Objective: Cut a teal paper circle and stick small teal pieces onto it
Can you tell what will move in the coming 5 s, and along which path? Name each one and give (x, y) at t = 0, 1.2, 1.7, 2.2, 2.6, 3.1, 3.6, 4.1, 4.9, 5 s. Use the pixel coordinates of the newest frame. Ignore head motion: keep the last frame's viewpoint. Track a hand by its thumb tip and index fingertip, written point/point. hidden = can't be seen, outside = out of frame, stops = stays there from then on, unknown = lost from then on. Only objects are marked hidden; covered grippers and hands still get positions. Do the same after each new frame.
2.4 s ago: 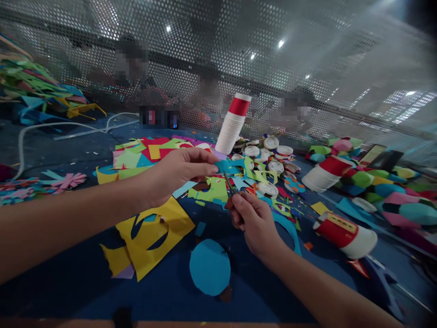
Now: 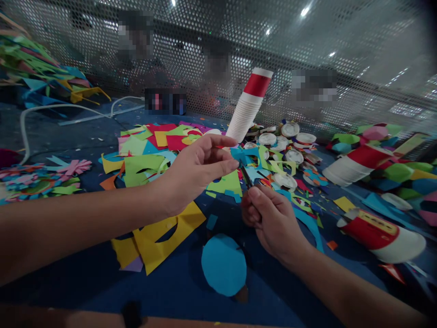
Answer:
small black scissors: (249, 182) (246, 182) (246, 183) (252, 186) (287, 175) (296, 172) (295, 172) (237, 200) stops
small teal paper piece: hidden hidden hidden hidden (237, 196) (240, 196) (222, 190) (197, 183) (219, 185) (219, 186)
left hand: (239, 162)/(236, 145) (238, 163)/(235, 148) (237, 165)/(234, 152) (237, 166)/(233, 151) (232, 196)/(232, 194) (237, 201)/(238, 195) (240, 196)/(241, 195) (202, 184)/(197, 177) (220, 190)/(220, 181) (219, 191)/(220, 182)
right hand: (248, 187)/(246, 207) (248, 187)/(247, 210) (246, 188)/(247, 210) (253, 185)/(247, 205) (295, 164)/(270, 189) (305, 159)/(278, 183) (298, 163)/(277, 184) (235, 200)/(242, 219) (239, 199)/(247, 216) (239, 200)/(248, 217)

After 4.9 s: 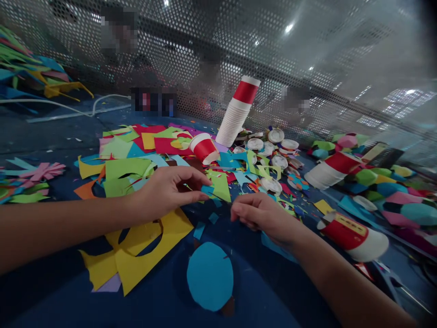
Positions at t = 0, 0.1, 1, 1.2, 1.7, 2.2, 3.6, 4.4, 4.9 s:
small black scissors: (227, 203) (227, 204) (228, 204) (227, 203) (228, 206) (228, 205) (250, 184) (251, 181) (234, 207)
small teal paper piece: (207, 190) (207, 192) (207, 195) (207, 195) (207, 194) (207, 194) hidden hidden (201, 203)
left hand: (208, 196)/(208, 187) (207, 197)/(208, 188) (206, 199)/(209, 190) (207, 199)/(208, 191) (206, 198)/(207, 191) (207, 197)/(208, 190) (213, 193)/(213, 190) (213, 193)/(218, 193) (200, 205)/(202, 201)
right hand: (226, 206)/(235, 223) (226, 207)/(235, 223) (226, 209)/(238, 224) (226, 210)/(239, 225) (225, 211)/(236, 226) (226, 210)/(237, 227) (248, 176)/(246, 194) (250, 178)/(246, 194) (235, 214)/(241, 223)

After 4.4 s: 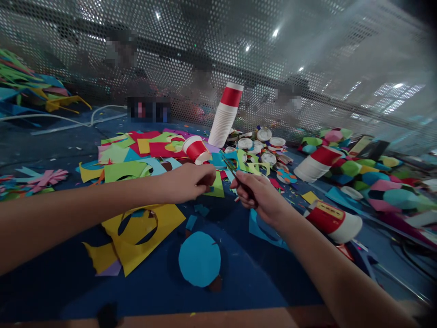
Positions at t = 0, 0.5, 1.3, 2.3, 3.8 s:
small black scissors: (235, 175) (222, 200) (215, 204) stops
left hand: (203, 189)/(209, 188) (191, 199)/(193, 197) (189, 202)/(196, 189) stops
right hand: (232, 171)/(233, 187) (221, 204)/(230, 214) (213, 208)/(225, 218) (212, 210)/(226, 219) (214, 212)/(227, 221)

